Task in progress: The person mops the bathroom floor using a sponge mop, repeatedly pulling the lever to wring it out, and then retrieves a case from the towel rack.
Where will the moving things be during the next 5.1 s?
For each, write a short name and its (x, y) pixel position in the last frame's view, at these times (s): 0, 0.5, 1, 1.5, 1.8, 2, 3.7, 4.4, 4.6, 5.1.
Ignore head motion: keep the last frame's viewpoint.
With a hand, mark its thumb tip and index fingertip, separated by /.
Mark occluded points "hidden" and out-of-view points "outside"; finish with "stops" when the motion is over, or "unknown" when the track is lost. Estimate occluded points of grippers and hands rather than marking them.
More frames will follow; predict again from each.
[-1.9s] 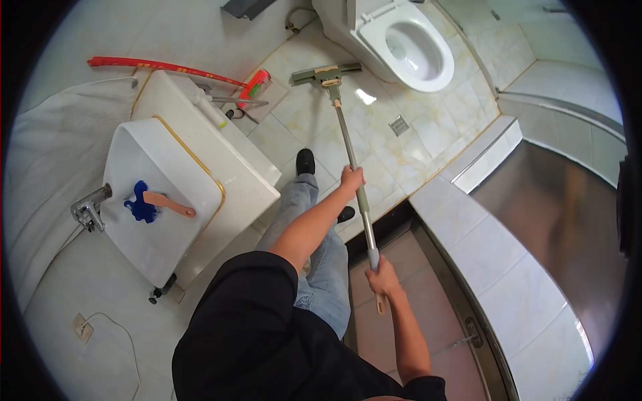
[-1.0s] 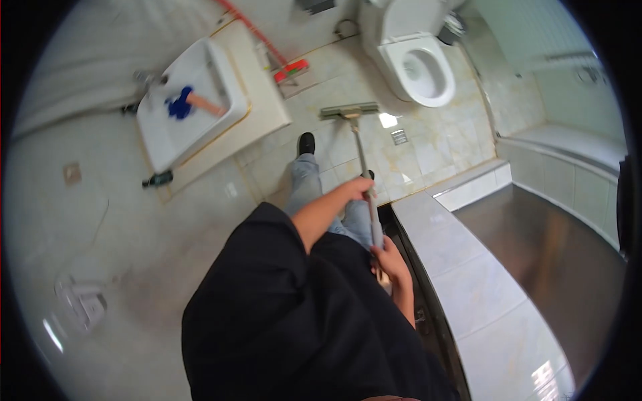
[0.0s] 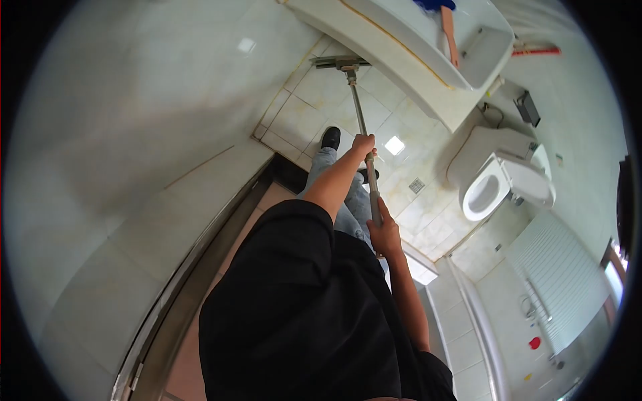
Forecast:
gray-green sponge mop: (362, 126) (388, 151) (442, 207) (441, 198) (386, 180) (372, 178) (370, 141) (390, 166) (382, 141) (383, 117)
left hand: (372, 137)/(373, 145) (401, 164)/(399, 169) (457, 236)/(455, 235) (460, 208)/(455, 207) (401, 180)/(391, 178) (381, 174)/(378, 176) (387, 153)/(386, 157) (404, 180)/(399, 184) (392, 149)/(387, 152) (385, 110)/(382, 117)
right hand: (369, 224)/(382, 197) (415, 247)/(419, 242) (481, 287)/(486, 286) (494, 252)/(501, 247) (445, 230)/(453, 226) (435, 235)/(442, 230) (423, 247)/(429, 247) (430, 269)/(434, 270) (419, 239)/(425, 240) (415, 194)/(418, 199)

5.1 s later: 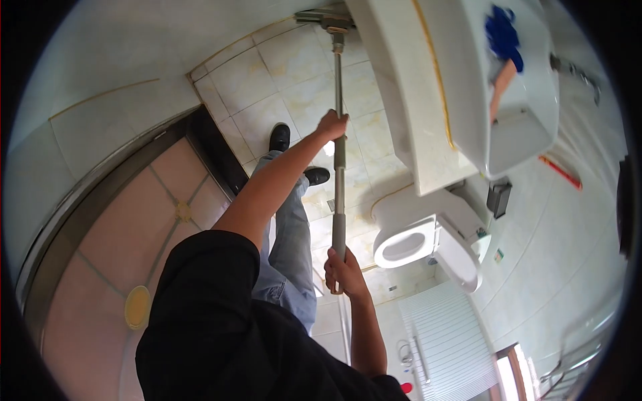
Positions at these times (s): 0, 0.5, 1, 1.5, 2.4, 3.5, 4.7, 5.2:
gray-green sponge mop: (340, 125) (350, 230) (364, 295) (418, 248) (413, 269) (271, 176) (262, 182) (257, 187)
left hand: (348, 116)/(338, 121) (335, 243)/(334, 232) (348, 292)/(341, 292) (393, 195)/(389, 197) (391, 257)/(388, 255) (251, 164)/(244, 152) (248, 167)/(250, 155) (246, 181)/(249, 172)
right hand: (330, 251)/(330, 257) (349, 344)/(345, 347) (338, 385)/(337, 378) (413, 340)/(421, 330) (394, 365)/(387, 367) (83, 204)/(80, 199) (149, 169)/(122, 152) (164, 163)/(138, 146)

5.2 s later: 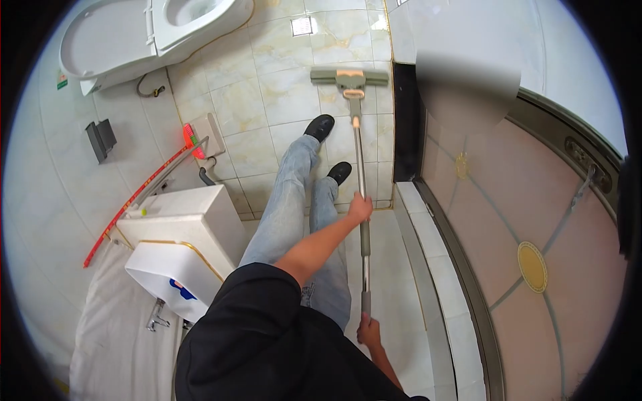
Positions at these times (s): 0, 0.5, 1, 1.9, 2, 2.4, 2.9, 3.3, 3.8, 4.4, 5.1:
gray-green sponge mop: (362, 188) (368, 52) (393, 192) outside outside outside (396, 147) (334, 19) outside (337, 7) (367, 63)
left hand: (369, 195)/(362, 197) (373, 74)/(363, 78) (392, 195)/(389, 204) (365, 25)/(364, 34) (336, 17)/(339, 26) (330, 85)/(324, 85) (402, 198)/(408, 188) (358, 65)/(360, 58) outside (357, 61)/(364, 40) (407, 99)/(406, 95)
right hand: (364, 312)/(362, 327) (371, 143)/(366, 164) (391, 296)/(391, 299) (399, 87)/(401, 112) (385, 40)/(391, 62) (364, 77)/(374, 91) (429, 275)/(437, 271) (400, 139)/(413, 153) outside (394, 125)/(394, 133) (523, 210)/(545, 216)

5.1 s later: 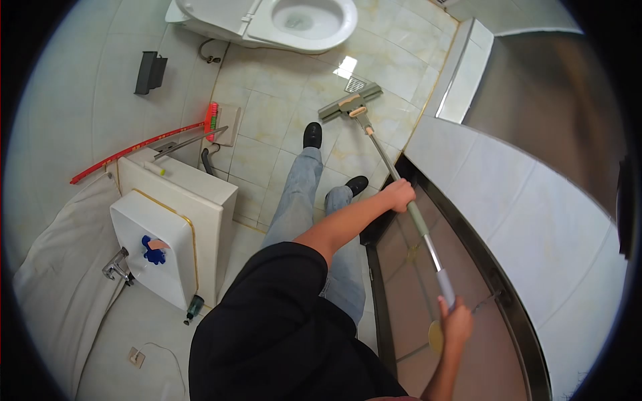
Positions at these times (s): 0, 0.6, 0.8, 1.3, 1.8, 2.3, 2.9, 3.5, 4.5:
gray-green sponge mop: (395, 175) (270, 85) (264, 94) (279, 113) (245, 91) (230, 71) (205, 66) (198, 52) (187, 77)
left hand: (403, 205)/(404, 201) (304, 105)/(304, 104) (296, 111)/(293, 111) (308, 137)/(307, 137) (279, 105)/(280, 102) (266, 79)/(266, 78) (256, 81)/(280, 91) (243, 65)/(257, 67) (218, 71)/(239, 73)
right hand: (440, 298)/(453, 306) (361, 146)/(393, 148) (343, 162)/(371, 164) (371, 223)/(376, 202) (334, 156)/(336, 135) (314, 93)/(316, 78) (272, 96)/(285, 78) (244, 80)/(249, 58) (210, 97)/(216, 99)

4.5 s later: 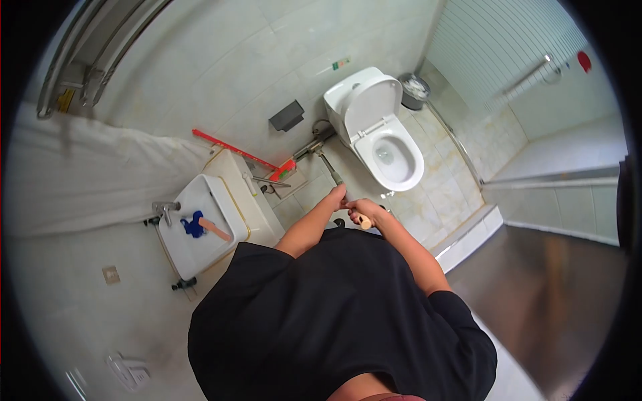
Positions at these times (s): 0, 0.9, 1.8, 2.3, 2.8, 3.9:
gray-green sponge mop: (335, 177) (347, 279) (338, 286) (356, 277) (350, 274) (350, 272)
left hand: (345, 183)/(353, 192) (350, 243)/(346, 243) (365, 239)/(363, 233) (386, 231)/(387, 230) (382, 228)/(382, 230) (374, 229)/(375, 229)
right hand: (346, 206)/(347, 208) (332, 351)/(331, 344) (299, 344)/(298, 349) (310, 325)/(309, 330) (305, 322)/(304, 325) (304, 322)/(303, 324)

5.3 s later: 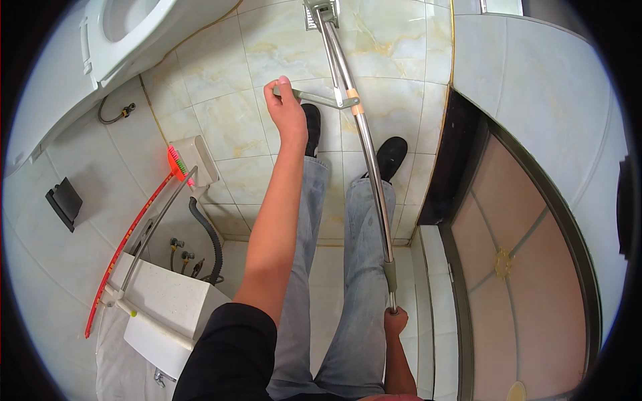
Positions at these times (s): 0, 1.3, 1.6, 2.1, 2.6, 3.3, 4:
left hand: (282, 78)/(285, 82) (281, 96)/(281, 102) (280, 96)/(282, 102) (279, 97)/(281, 103) (279, 103)/(281, 107) (281, 116)/(284, 120) (301, 143)/(301, 144)

